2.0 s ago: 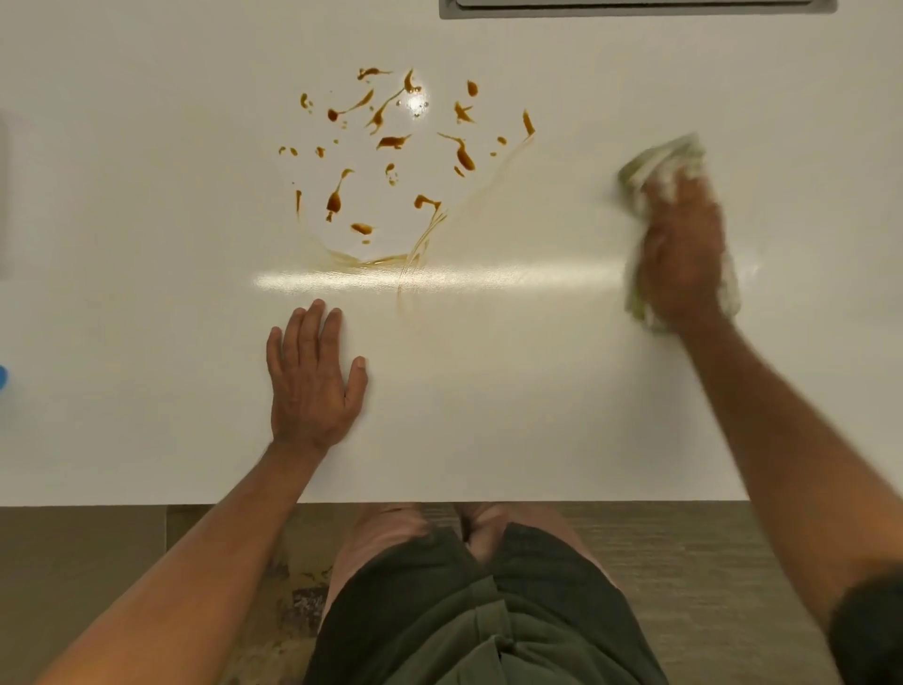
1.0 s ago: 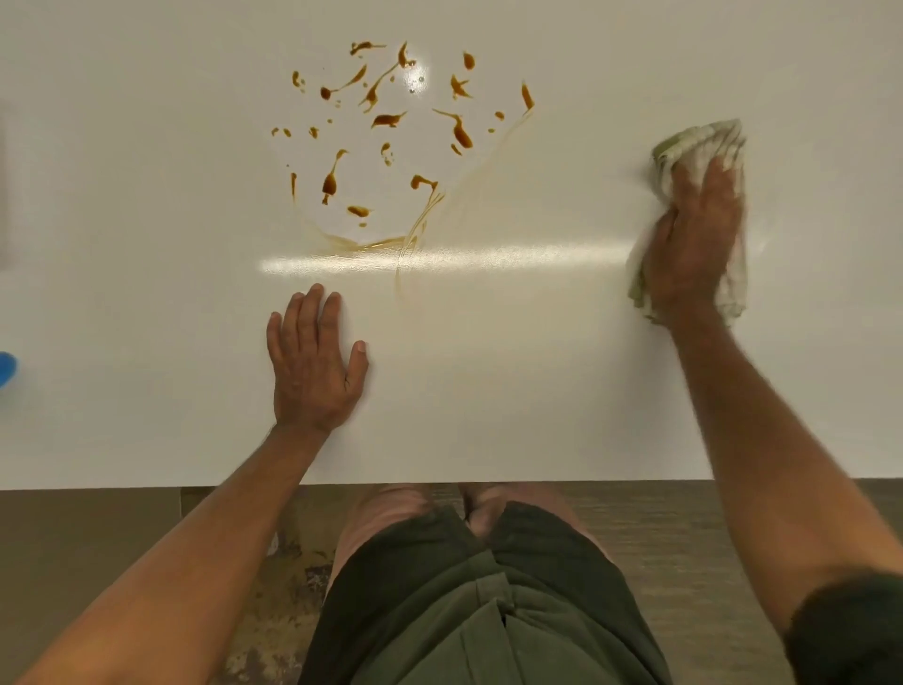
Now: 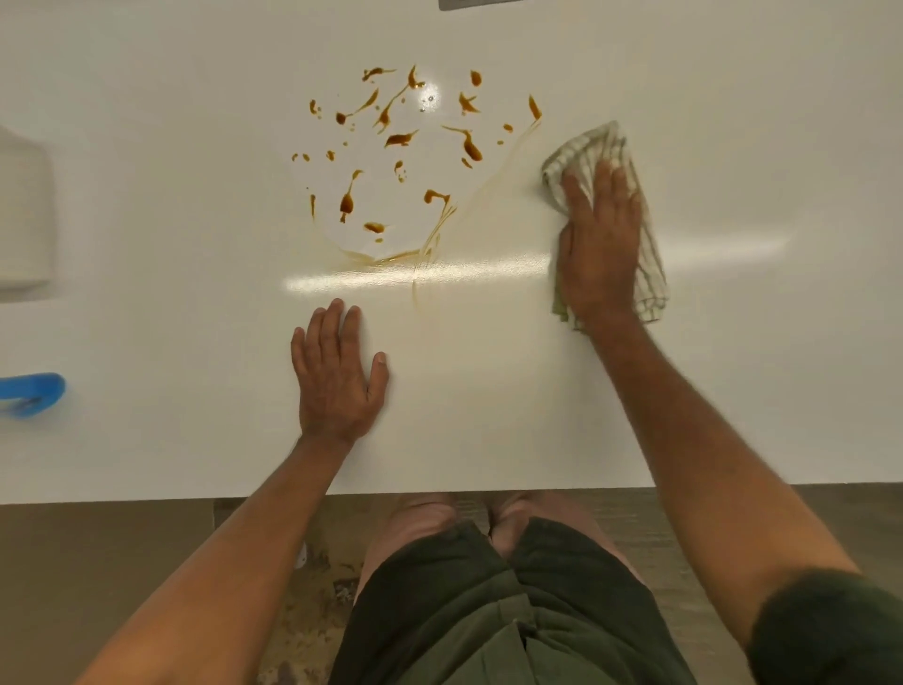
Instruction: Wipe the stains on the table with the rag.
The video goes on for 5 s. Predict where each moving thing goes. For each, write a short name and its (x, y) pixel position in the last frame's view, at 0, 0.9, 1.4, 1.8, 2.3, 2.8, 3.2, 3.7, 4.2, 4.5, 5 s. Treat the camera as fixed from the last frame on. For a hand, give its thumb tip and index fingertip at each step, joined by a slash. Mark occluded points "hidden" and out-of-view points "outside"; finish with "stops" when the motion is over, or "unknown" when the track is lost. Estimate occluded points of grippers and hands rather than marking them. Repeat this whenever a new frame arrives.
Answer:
green and white striped rag: (604, 226) (391, 344) (267, 316) (217, 213) (196, 367) (231, 243) (191, 395) (227, 222) (171, 303) (270, 186) (262, 242)
left hand: (372, 352)/(342, 311) (437, 328)/(390, 291) (288, 300)/(252, 269) (234, 197)/(203, 164) (202, 344)/(168, 326) (257, 232)/(230, 191) (209, 370)/(179, 347) (260, 214)/(227, 183) (191, 286)/(158, 266) (306, 180)/(267, 141) (278, 219)/(245, 200)
right hand: (579, 229)/(577, 173) (559, 280)/(575, 245) (559, 274)/(581, 239) (551, 274)/(579, 235) (552, 276)/(579, 239) (549, 275)/(577, 237) (548, 277)/(577, 242) (550, 275)/(582, 237) stops

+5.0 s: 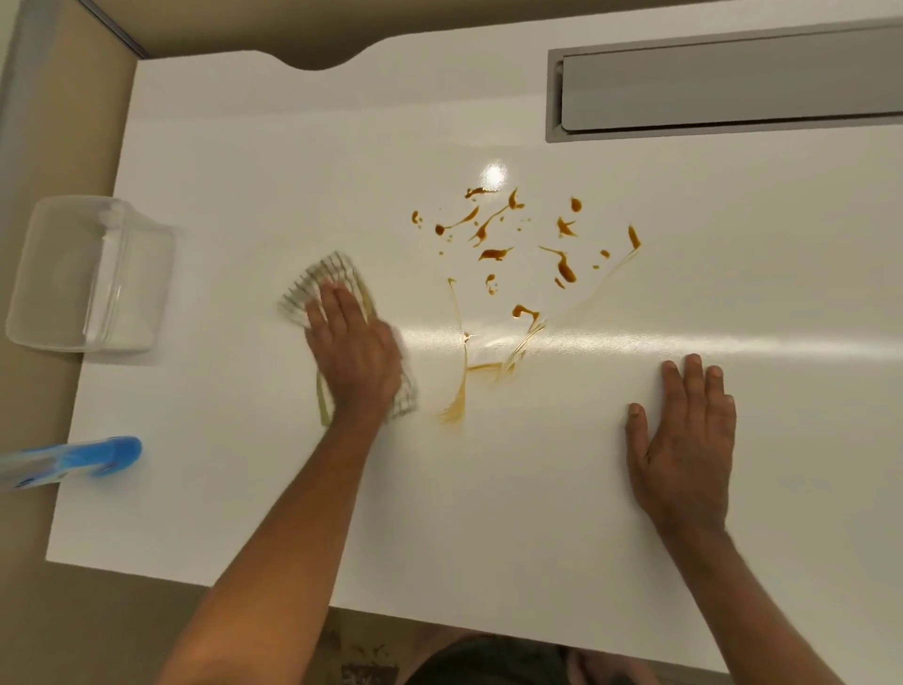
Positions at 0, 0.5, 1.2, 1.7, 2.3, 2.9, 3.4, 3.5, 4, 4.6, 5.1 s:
green and white striped rag: (350, 339) (437, 452) (516, 424) (475, 300) (525, 477) (592, 232) (362, 286) (369, 318) (529, 472) (520, 213) (337, 435)
left hand: (370, 321)/(339, 297) (453, 439)/(434, 389) (552, 429)/(545, 366) (509, 296)/(476, 257) (560, 488)/(577, 427) (624, 229)/(628, 178) (388, 275)/(362, 241) (403, 312)/(374, 276) (568, 488)/(582, 426) (558, 210)/(556, 161) (386, 433)/(363, 385)
right hand: (648, 409)/(685, 367) (651, 408)/(686, 367) (653, 409)/(686, 368) (654, 409)/(686, 368) (663, 416)/(683, 368) stops

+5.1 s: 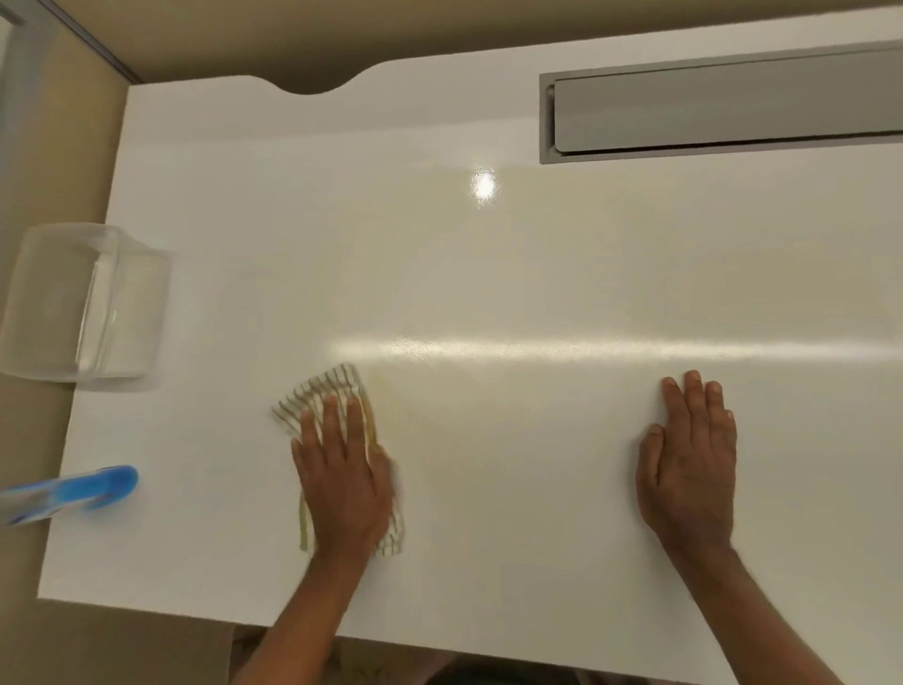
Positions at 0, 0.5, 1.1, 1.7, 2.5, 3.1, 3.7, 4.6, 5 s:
green and white striped rag: (340, 459) (388, 331) (566, 437) (340, 540) (563, 250) (504, 245) (627, 354) (431, 433) (606, 410)
left hand: (390, 455)/(364, 408) (419, 328)/(410, 280) (607, 450)/(616, 388) (372, 517)/(340, 477) (604, 258)/(598, 205) (546, 237)/(529, 190) (652, 381)/(689, 345) (478, 429)/(454, 381) (629, 374)/(607, 329)

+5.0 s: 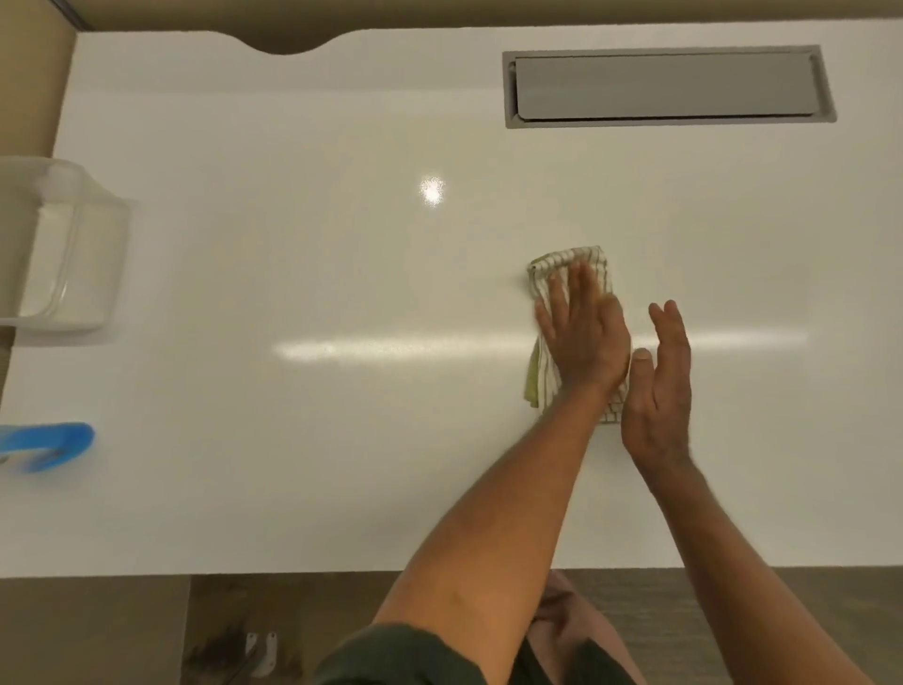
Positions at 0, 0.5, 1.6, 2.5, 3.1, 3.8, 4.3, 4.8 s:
green and white striped rag: (576, 333) (560, 339) (652, 359) (317, 243) (386, 184) (415, 248) (198, 395) (506, 388)
left hand: (595, 293)/(572, 264) (359, 390)/(336, 353) (380, 385)/(352, 348) (364, 383)/(348, 345) (214, 396)/(176, 378) (207, 399)/(170, 378) (126, 429)/(100, 408) (289, 400)/(260, 371)
right hand: (636, 345)/(647, 304) (529, 320)/(541, 283) (634, 333)/(635, 293) (285, 249)/(266, 220) (357, 177)/(360, 144) (377, 235)/(372, 202) (163, 416)/(136, 385) (477, 372)/(461, 334)

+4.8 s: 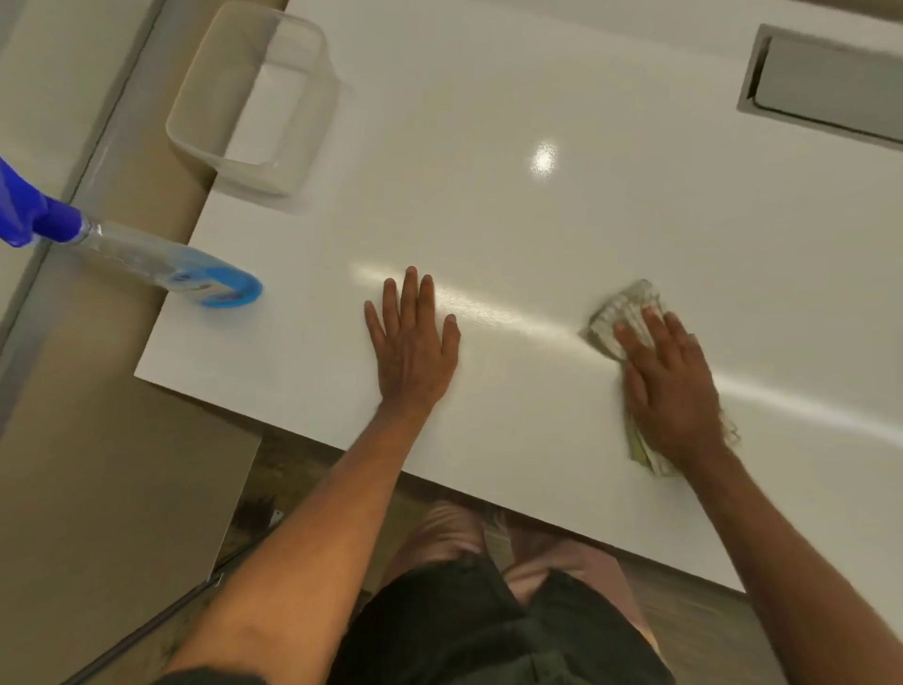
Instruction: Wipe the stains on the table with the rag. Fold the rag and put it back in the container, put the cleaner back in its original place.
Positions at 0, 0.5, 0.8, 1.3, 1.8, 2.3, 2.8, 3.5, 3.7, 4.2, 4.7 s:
green and white striped rag: (657, 374) (635, 474) (866, 497) (682, 314) (745, 470) (770, 434) (735, 449) (645, 387) (573, 333) (396, 223) (274, 48)
left hand: (443, 316)/(420, 281) (555, 303)/(540, 262) (589, 313)/(576, 272) (587, 306)/(578, 266) (588, 373)/(582, 340) (730, 382)/(733, 394) (693, 423)/(713, 413) (573, 333)/(597, 341) (521, 313)/(513, 288) (329, 206)/(293, 150) (213, 59)/(183, 20)
right hand: (631, 350)/(627, 307) (616, 462)/(616, 414) (871, 463)/(897, 429) (675, 298)/(694, 259) (756, 453)/(763, 409) (889, 409)/(782, 383) (823, 443)/(794, 416) (747, 377)/(734, 406) (682, 318)/(683, 300) (413, 217)/(429, 168) (305, 37)/outside

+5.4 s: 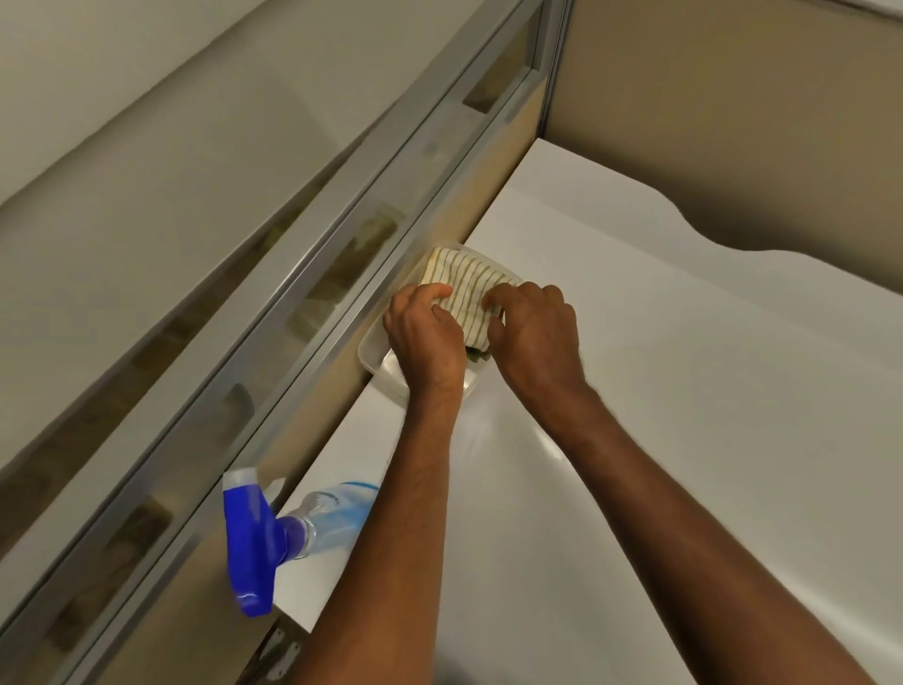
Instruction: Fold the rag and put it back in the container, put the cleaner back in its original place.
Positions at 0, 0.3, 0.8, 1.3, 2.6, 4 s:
green and white striped rag: (466, 294) (468, 306) (479, 309) (458, 333) stops
blue spray cleaner bottle: (299, 532) (299, 532) (299, 532) (299, 532) (320, 519) (384, 341)
left hand: (438, 307)/(446, 289) (444, 314)/(443, 298) (473, 318)/(459, 294) (502, 484)/(494, 443) (383, 557)/(327, 517) (387, 527)/(338, 486)
right hand: (496, 312)/(493, 295) (495, 318)/(495, 305) (529, 349)/(531, 324) (551, 478)/(566, 437) (331, 536)/(352, 474) (383, 374)/(413, 333)

